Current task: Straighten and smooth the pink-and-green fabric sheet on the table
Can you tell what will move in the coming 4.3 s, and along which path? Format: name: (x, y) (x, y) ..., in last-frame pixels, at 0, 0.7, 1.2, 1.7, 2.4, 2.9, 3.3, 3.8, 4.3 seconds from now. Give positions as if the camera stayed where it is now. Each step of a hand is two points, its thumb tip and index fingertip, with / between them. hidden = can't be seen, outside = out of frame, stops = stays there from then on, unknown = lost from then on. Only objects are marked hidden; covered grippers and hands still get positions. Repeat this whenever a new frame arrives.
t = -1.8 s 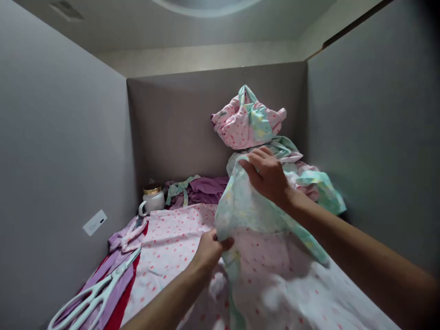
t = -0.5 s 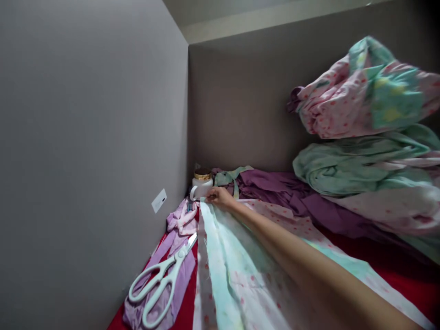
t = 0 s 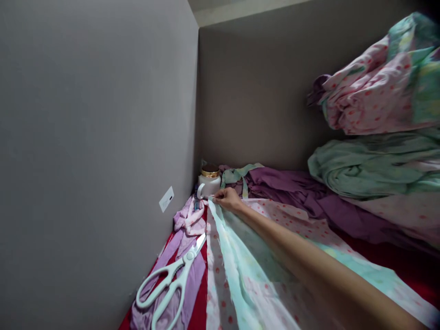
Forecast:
pink dotted and green floral fabric sheet: (272, 280) outside outside outside outside outside outside outside outside
right hand: (212, 201)/(214, 202) (374, 179)/(353, 166) outside/(415, 196) outside/(404, 227) (438, 240)/(393, 227) (412, 224)/(395, 237) (424, 228)/(400, 231) outside/(401, 230) outside

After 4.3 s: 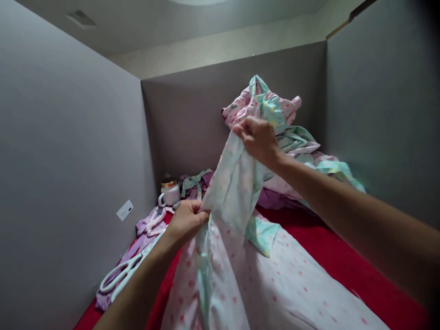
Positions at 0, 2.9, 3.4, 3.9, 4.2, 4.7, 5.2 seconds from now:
pink dotted and green floral fabric sheet: (244, 252) hidden (279, 269) (269, 267) (245, 256) (236, 249) (237, 249)

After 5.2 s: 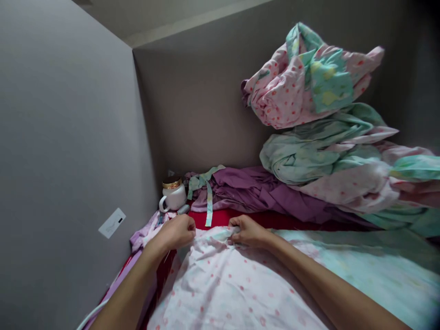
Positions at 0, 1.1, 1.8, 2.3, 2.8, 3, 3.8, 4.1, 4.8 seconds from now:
pink dotted and green floral fabric sheet: (268, 286) (270, 284) (265, 283) (265, 283) (270, 289) (272, 290) (279, 289) (279, 290) (270, 285)
left hand: (191, 235)/(192, 238) (196, 234)/(193, 239) (190, 234)/(183, 243) (195, 226)/(192, 227) (194, 223)/(195, 220) (195, 224)/(193, 222) (191, 222)/(189, 226) (191, 223)/(189, 226) (190, 207)/(186, 210)
right hand: (227, 243)/(231, 236) (228, 244)/(232, 236) (223, 232)/(229, 234) (225, 234)/(228, 233) (225, 231)/(233, 233) (226, 231)/(231, 233) (229, 225)/(235, 226) (229, 225)/(235, 226) (223, 211)/(227, 211)

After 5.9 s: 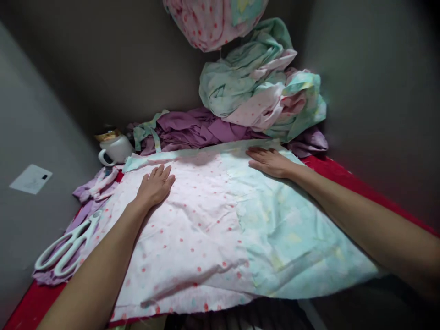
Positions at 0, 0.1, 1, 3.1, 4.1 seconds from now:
pink dotted and green floral fabric sheet: (227, 220) (225, 220) (226, 218) (218, 204) (218, 204)
left hand: (169, 176)/(167, 167) (169, 176)/(167, 167) (170, 177)/(168, 167) (187, 211)/(186, 180) (196, 183)/(191, 167)
right hand: (248, 162)/(245, 152) (252, 159)/(247, 150) (266, 285)/(269, 302) (333, 162)/(318, 150) (211, 167)/(210, 158)

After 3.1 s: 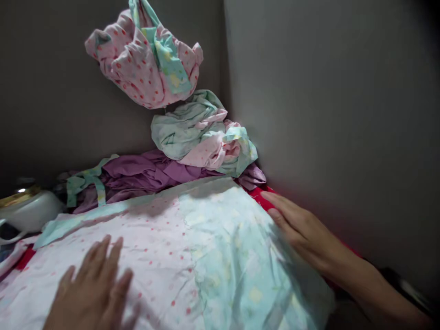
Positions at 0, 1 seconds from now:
left hand: (136, 294)/(132, 250) (148, 249)/(144, 225)
right hand: (268, 209)/(258, 194) (170, 220)/(170, 206)

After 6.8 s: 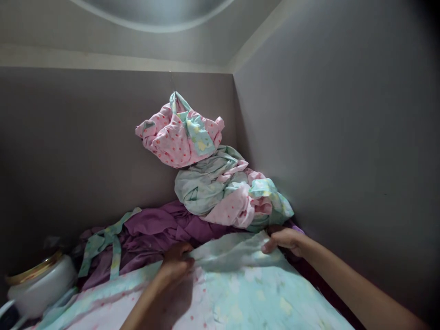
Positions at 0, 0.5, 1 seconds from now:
pink dotted and green floral fabric sheet: (210, 293) (212, 307) (207, 279)
left hand: (188, 263)/(193, 259) (190, 272)/(195, 267) (254, 249)/(260, 243)
right hand: (265, 251)/(260, 246) (266, 269)/(264, 265) (265, 260)/(268, 262)

